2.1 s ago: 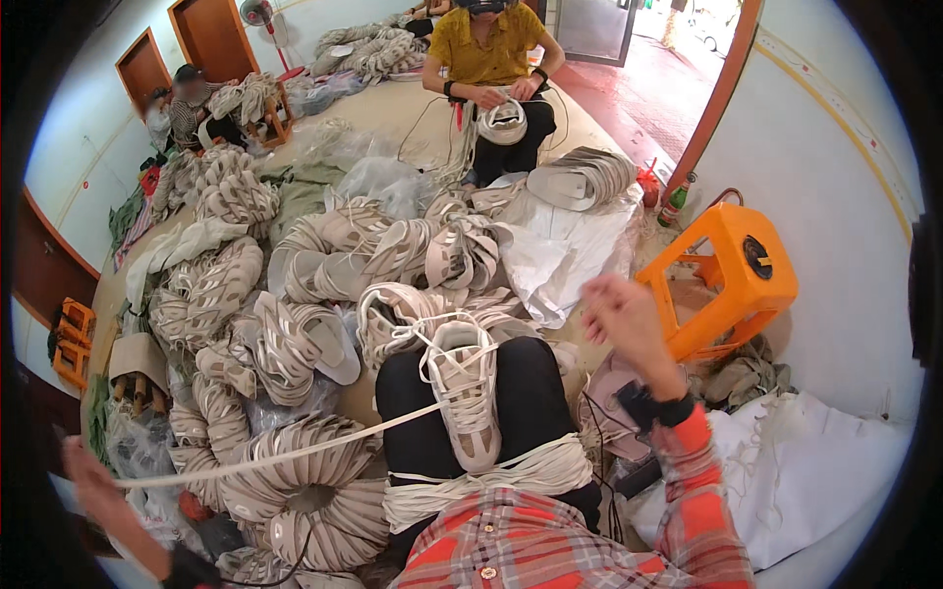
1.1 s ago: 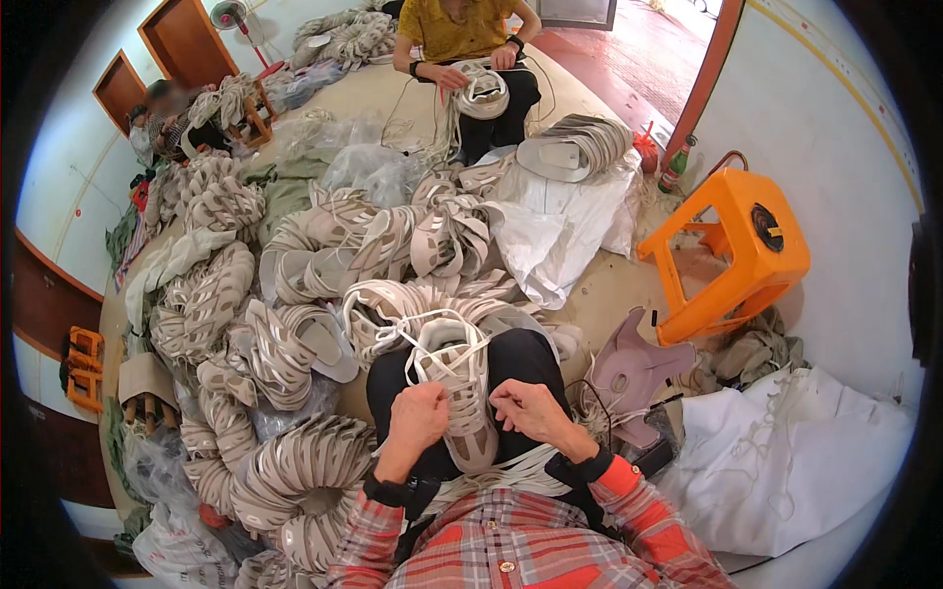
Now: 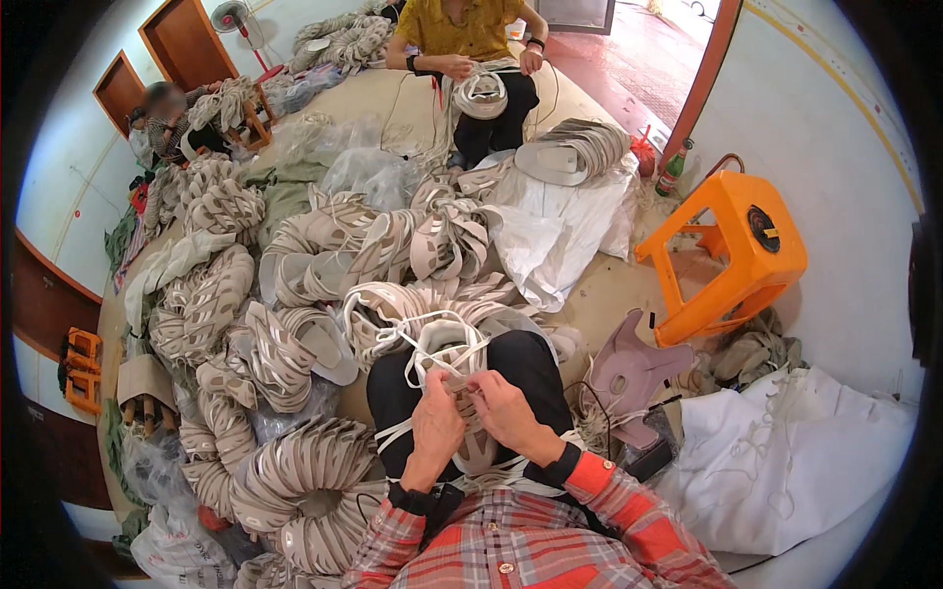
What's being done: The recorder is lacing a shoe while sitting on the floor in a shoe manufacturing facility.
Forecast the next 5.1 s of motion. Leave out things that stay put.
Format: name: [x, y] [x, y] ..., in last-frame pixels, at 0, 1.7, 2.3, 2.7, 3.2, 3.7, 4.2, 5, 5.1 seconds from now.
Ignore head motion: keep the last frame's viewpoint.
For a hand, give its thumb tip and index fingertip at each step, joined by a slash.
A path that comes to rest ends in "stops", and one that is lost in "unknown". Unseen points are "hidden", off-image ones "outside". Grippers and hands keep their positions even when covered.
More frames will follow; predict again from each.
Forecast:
white shoelace: [454, 383] [563, 440] [474, 390] [469, 384] [467, 386] [407, 387] [367, 427] [431, 397] [432, 396]
left hand: [455, 400]/[443, 376] [546, 443]/[547, 431] [458, 400]/[455, 387] [455, 383]/[463, 382] [443, 382]/[440, 375] [248, 390]/[247, 392] [150, 428]/[148, 418] [421, 395]/[419, 398] [424, 394]/[422, 398]
right hand: [474, 393]/[472, 382] [747, 342]/[744, 338] [486, 393]/[485, 388] [484, 393]/[478, 380] [488, 400]/[487, 391] [506, 449]/[511, 444] [430, 414]/[432, 405] [460, 396]/[458, 387] [452, 396]/[449, 388]

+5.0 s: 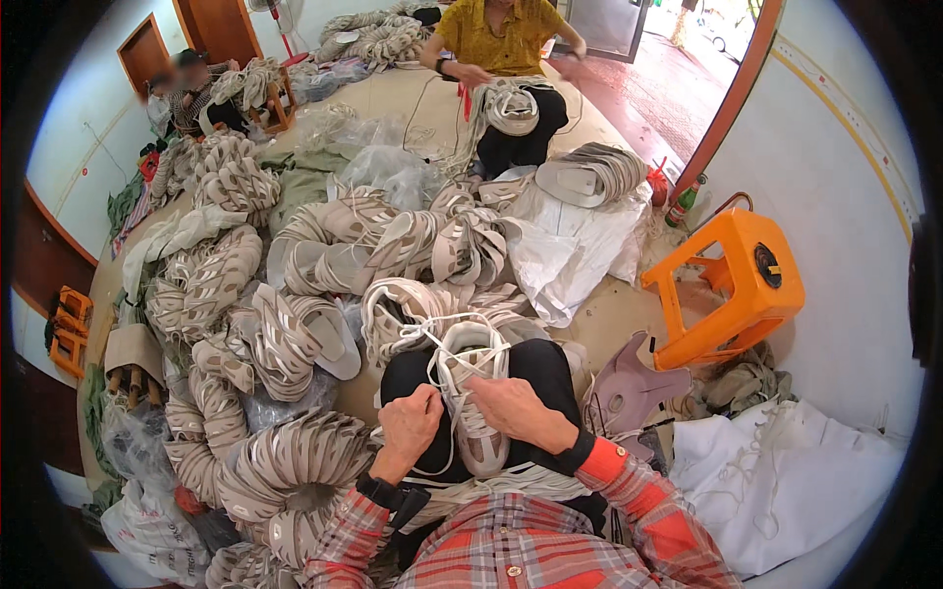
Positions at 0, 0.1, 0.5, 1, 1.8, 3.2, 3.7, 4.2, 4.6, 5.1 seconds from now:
white shoelace: [446, 398] [447, 396] [450, 400] [440, 395] [469, 402] [556, 394] [520, 390] [494, 399] [480, 395] [479, 384]
left hand: [437, 394]/[433, 397] [440, 394]/[436, 398] [445, 390]/[448, 404] [351, 430]/[362, 430] [425, 437]/[442, 437] [541, 405]/[539, 401] [495, 394]/[500, 382] [453, 401]/[455, 393] [481, 375]/[483, 369] [465, 362]/[463, 360]
right hand: [476, 398]/[475, 389] [468, 397]/[465, 390] [460, 387]/[459, 385] [513, 359]/[509, 345] [568, 288]/[560, 284] [689, 330]/[692, 330] [656, 380]/[655, 374] [571, 392]/[566, 383] [502, 384]/[504, 381] [507, 398]/[512, 391]

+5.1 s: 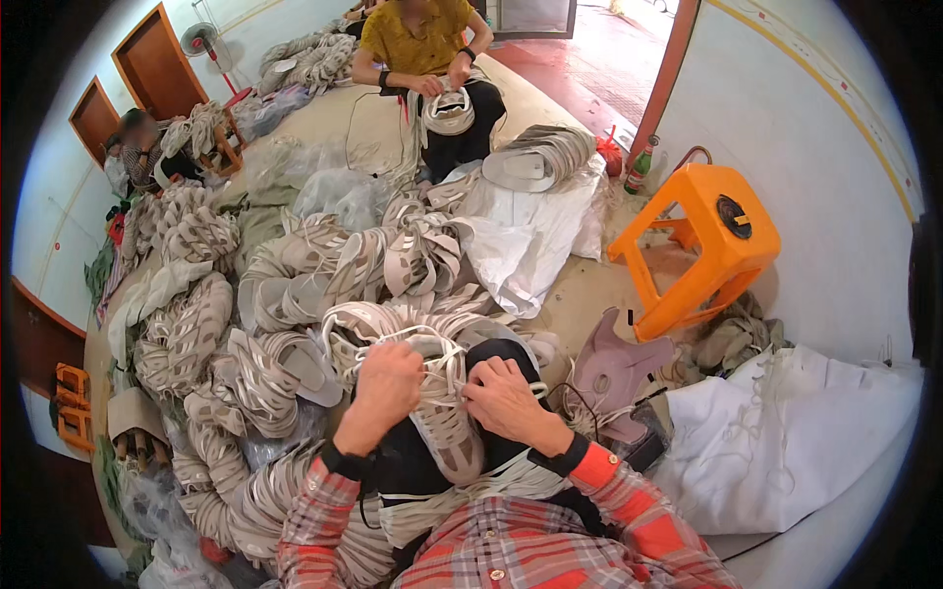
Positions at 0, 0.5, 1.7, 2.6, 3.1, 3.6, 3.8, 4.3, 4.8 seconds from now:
beige sneaker upper: [443, 412] [442, 412] [437, 416] [439, 407] [422, 404] [327, 386] [337, 374] [349, 373] [349, 373]
white shoelace: [446, 392] [453, 384] [451, 394] [445, 398] [417, 391] [319, 378] [341, 360] [335, 357] hidden
stack of unlaced beige uppers: hidden hidden hidden hidden hidden [425, 386] [425, 386] [459, 406] [435, 417]
curved stack of laced uppers: [377, 328] [377, 328] [377, 328] [374, 325] [365, 325] [356, 319] [368, 313] [386, 315] [386, 315]
left hand: [423, 374]/[421, 372] [424, 382]/[424, 386] [441, 366]/[436, 362] [357, 392]/[332, 362] [368, 368]/[334, 319] [284, 377]/[287, 368] [324, 388]/[324, 371] [416, 374]/[409, 382] [374, 381]/[389, 371]
right hand: [471, 403]/[475, 395] [486, 372]/[488, 360] [460, 433]/[464, 424] [449, 341]/[447, 321] [432, 362]/[444, 351] [315, 398]/[324, 391] [367, 467]/[357, 433] [452, 353]/[456, 343] [491, 348]/[488, 347]

